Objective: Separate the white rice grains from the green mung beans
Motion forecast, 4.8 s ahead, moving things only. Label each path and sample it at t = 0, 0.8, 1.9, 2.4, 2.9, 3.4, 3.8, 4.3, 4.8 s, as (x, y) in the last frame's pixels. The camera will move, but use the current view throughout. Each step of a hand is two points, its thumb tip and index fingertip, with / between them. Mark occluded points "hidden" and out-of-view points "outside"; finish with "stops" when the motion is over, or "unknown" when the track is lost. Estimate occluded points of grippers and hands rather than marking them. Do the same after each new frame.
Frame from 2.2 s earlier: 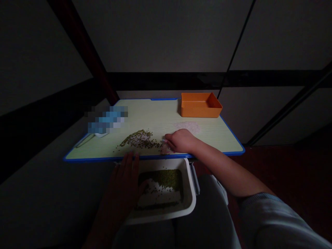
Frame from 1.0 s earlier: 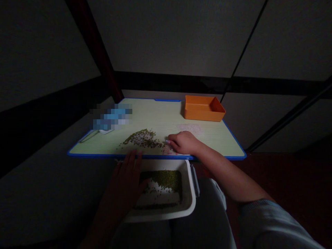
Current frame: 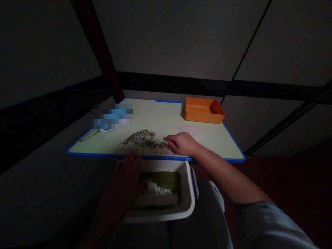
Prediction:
small pale plastic scraper: (167, 144) (160, 141) (170, 131) (167, 134) (171, 136) (168, 135) (170, 136) stops
right hand: (167, 143)/(170, 145) (159, 141)/(163, 141) (172, 128)/(176, 130) (167, 132)/(171, 133) (170, 134)/(174, 137) (168, 132)/(172, 134) (169, 134)/(174, 138) (171, 134)/(175, 138) (171, 135)/(177, 140)

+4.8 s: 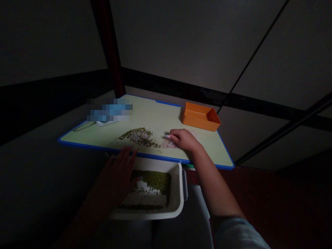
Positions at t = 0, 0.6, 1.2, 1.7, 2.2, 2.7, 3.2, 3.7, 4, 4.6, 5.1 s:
right hand: (168, 136)/(173, 142) (165, 139)/(168, 142) (169, 136)/(171, 139) (167, 137)/(169, 138) (164, 139)/(168, 144) (162, 139)/(166, 143) (165, 137)/(169, 141) (164, 139)/(168, 143) (164, 138)/(168, 143) (165, 140)/(169, 145) (165, 139)/(168, 141)

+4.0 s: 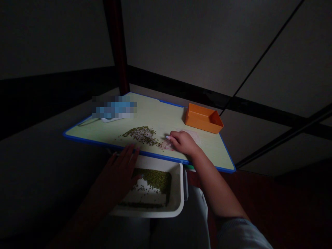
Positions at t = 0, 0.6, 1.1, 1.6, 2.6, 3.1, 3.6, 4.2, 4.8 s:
small pale plastic scraper: (168, 139) (168, 141) (167, 140) (171, 137) (171, 137) (173, 135) (182, 133) (166, 134) (167, 138)
right hand: (167, 138)/(170, 143) (168, 140)/(172, 145) (168, 138)/(171, 141) (172, 136)/(175, 137) (173, 135)/(176, 138) (176, 132)/(179, 134) (184, 130)/(187, 133) (167, 132)/(170, 133) (166, 136)/(170, 138)

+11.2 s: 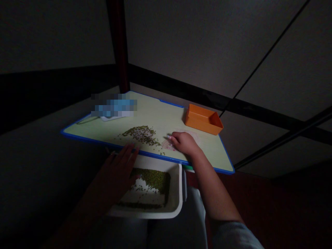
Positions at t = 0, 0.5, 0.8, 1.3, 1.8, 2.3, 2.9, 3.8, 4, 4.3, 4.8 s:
small pale plastic scraper: (168, 139) (167, 138) (169, 137) (171, 136) (169, 135) (168, 136) (166, 136) (184, 132) (177, 131) (168, 131) (164, 136)
right hand: (169, 138)/(172, 142) (168, 137)/(171, 138) (171, 135)/(174, 137) (172, 134)/(176, 137) (171, 133)/(174, 135) (170, 135)/(173, 137) (168, 134)/(172, 137) (183, 129)/(187, 132) (180, 127)/(182, 132) (169, 129)/(173, 131) (163, 133)/(167, 135)

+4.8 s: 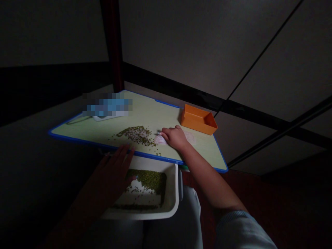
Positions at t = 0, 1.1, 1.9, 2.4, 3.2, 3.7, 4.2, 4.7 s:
right hand: (159, 134)/(163, 135) (160, 137)/(164, 139) (162, 136)/(165, 138) (160, 139)/(164, 142) (159, 138)/(163, 141) (165, 133)/(168, 137) (166, 131)/(169, 134) (163, 131)/(166, 135)

